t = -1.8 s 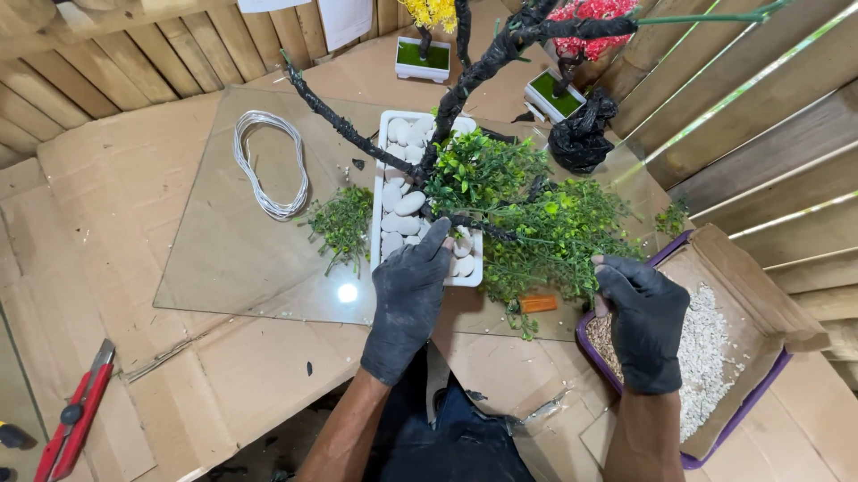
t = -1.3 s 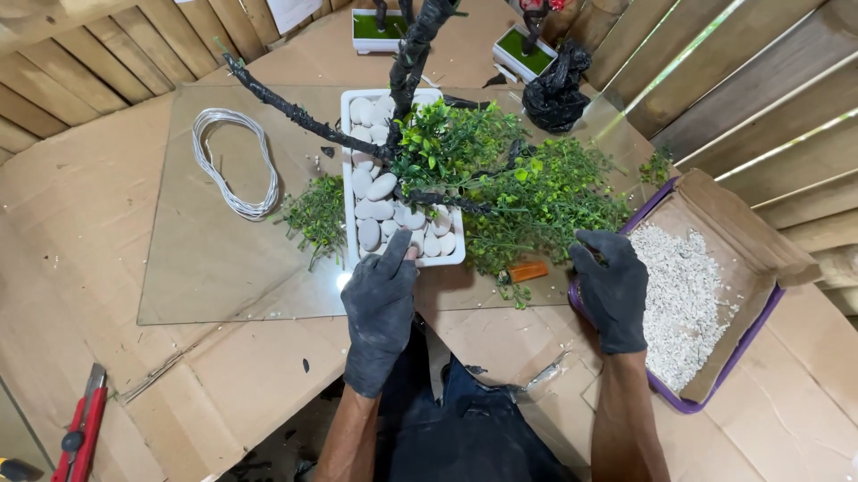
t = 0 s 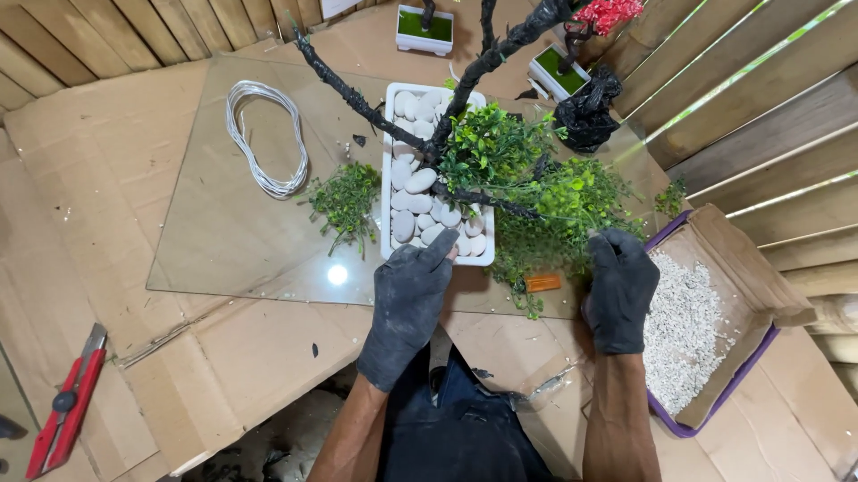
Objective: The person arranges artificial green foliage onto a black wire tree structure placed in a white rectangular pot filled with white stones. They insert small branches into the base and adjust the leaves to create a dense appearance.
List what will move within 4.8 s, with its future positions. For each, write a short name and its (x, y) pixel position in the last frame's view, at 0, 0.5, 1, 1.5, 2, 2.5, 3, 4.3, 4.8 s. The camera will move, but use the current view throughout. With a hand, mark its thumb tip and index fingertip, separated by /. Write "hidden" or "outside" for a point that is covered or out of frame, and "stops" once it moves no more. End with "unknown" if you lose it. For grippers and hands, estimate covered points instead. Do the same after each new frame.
green artificial sprig with round leaves: (579, 198) (590, 197) (582, 208) (730, 227) (507, 284) (439, 298) (370, 239) (413, 135) (407, 129)
left hand: (456, 261)/(459, 237) (543, 284)/(534, 274) (549, 251)/(549, 247) (564, 263)/(567, 240) (543, 316)/(540, 296) (477, 317)/(477, 300) (408, 269)/(427, 233) (443, 174)/(442, 160) (433, 181)/(442, 160)
right hand: (595, 230)/(598, 230) (588, 234)/(584, 231) (586, 258)/(582, 256) (674, 256)/(666, 259) (558, 294)/(552, 291) (501, 309)/(498, 294) (471, 294)/(469, 272) (512, 307)/(507, 295) (512, 310)/(508, 297)

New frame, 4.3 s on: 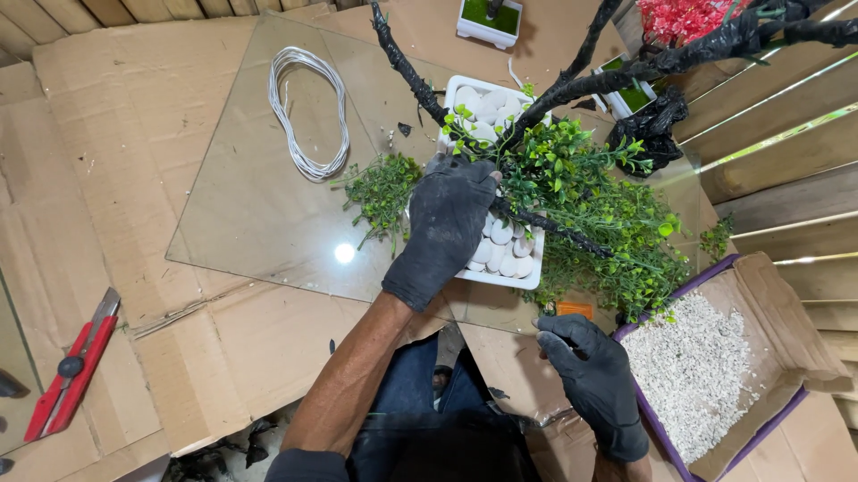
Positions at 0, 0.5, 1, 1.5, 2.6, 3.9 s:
green artificial sprig with round leaves: (469, 137) (467, 131) (468, 132) (468, 127) (476, 123) (496, 118)

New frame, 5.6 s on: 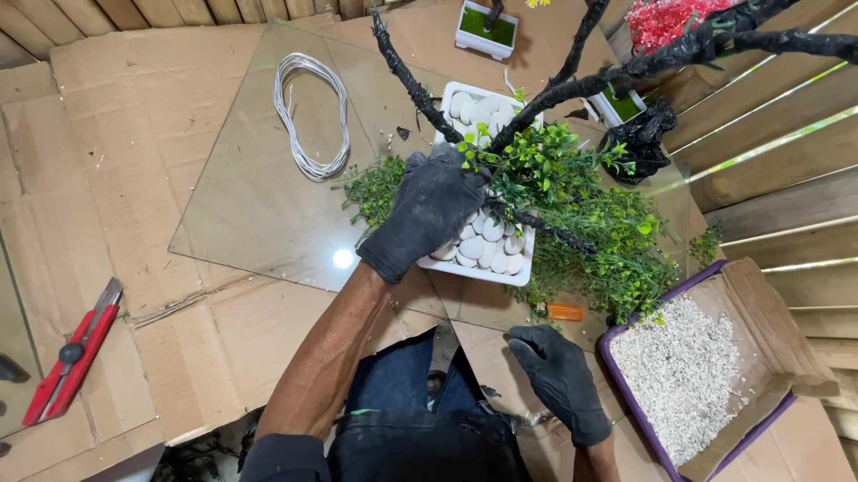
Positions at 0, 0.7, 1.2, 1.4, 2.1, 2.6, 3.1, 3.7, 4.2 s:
green artificial sprig with round leaves: (479, 147) (481, 119) stops
left hand: (480, 193)/(486, 177) (457, 187)/(470, 182) (409, 233)/(412, 207) (389, 269)/(385, 244) (385, 286)/(386, 271) (386, 288)/(385, 274) (386, 290)/(385, 275) stops
right hand: (516, 344)/(511, 332) (511, 350)/(506, 336) (534, 343)/(533, 342) (544, 344)/(551, 366) (543, 339)/(545, 361) (539, 337)/(541, 355) (569, 342)/(559, 360) (538, 264)/(527, 246) (627, 215)/(630, 208)

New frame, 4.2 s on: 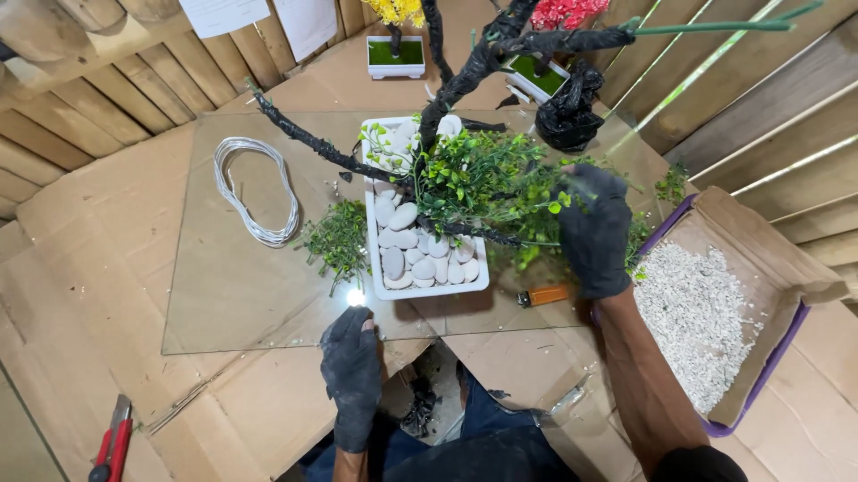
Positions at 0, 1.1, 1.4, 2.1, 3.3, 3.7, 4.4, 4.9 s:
green artificial sprig with forked stems: hidden hidden (549, 243) (632, 190) (686, 205) (637, 254) (568, 293) (592, 306)
left hand: (366, 324)/(366, 312) (370, 327)/(369, 315) (370, 326)/(372, 316) (569, 321)/(565, 273) (555, 291)/(566, 281) (553, 317)/(567, 303) (514, 346)/(511, 333) (513, 354)/(515, 336)
right hand: (556, 190)/(556, 183) (494, 307)/(490, 277) (527, 258)/(525, 244) (634, 193)/(625, 178) (686, 211)/(672, 196) (635, 251)/(611, 243) (598, 301)/(573, 276) (530, 332)/(530, 310)

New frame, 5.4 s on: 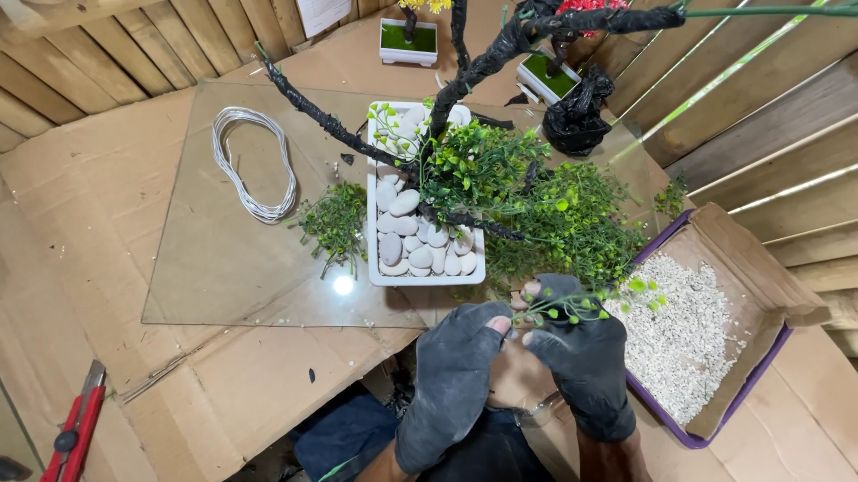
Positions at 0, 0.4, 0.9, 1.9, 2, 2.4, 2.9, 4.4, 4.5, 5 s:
green artificial sprig with forked stems: (593, 303) (614, 323) (600, 324) (565, 269) (567, 267) (658, 261) (665, 222) (639, 232) (637, 227) (629, 230)
left hand: (500, 332)/(506, 313) (507, 315)/(523, 308) (505, 314)/(517, 316) (494, 320)/(490, 293) (492, 322)/(488, 293) (499, 305)/(499, 281) (551, 255)/(547, 236) (550, 254)/(543, 230) (545, 255)/(541, 229) (536, 254)/(520, 222)
right hand: (524, 330)/(534, 297) (528, 328)/(532, 301) (532, 325)/(541, 298) (518, 314)/(526, 305) (519, 314)/(525, 306) (570, 277)/(569, 262) (571, 238)/(577, 235) (550, 241)/(559, 236) (554, 237)/(560, 238) (557, 223)/(560, 234)

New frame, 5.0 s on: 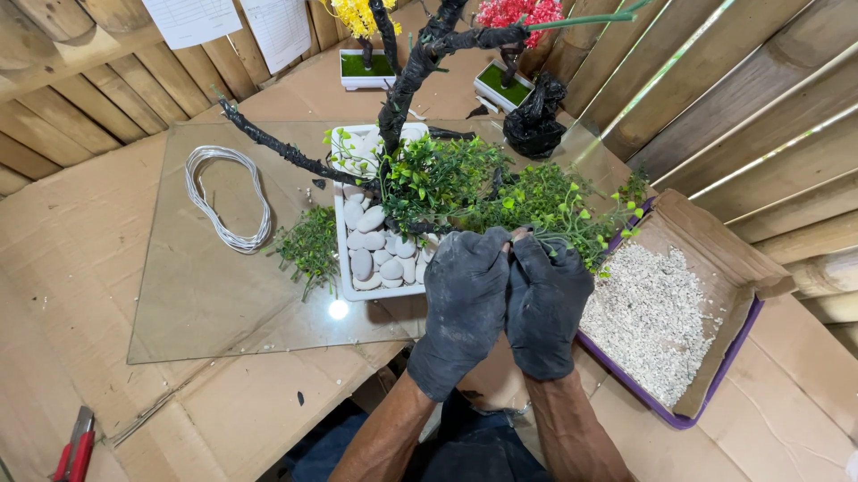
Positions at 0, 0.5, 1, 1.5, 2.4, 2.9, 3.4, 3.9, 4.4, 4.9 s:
green artificial sprig with forked stems: (579, 224) (569, 219) (565, 247) stops
left hand: (502, 256)/(483, 228) (504, 262)/(488, 229) (467, 295)/(472, 287) (447, 362)/(460, 366) (358, 344)/(353, 345) (342, 337)/(342, 334) (341, 340)/(340, 330) (340, 339)/(336, 326) (346, 330)/(341, 320) (346, 331)/(339, 322)
right hand: (511, 224)/(515, 235) (510, 231)/(513, 234) (509, 303)/(513, 289) (561, 264)/(559, 260) (496, 286)/(505, 268) (496, 281)/(501, 267) (511, 283)/(511, 271) (514, 282)/(514, 269) (514, 278)/(517, 268) (530, 269)/(538, 258)

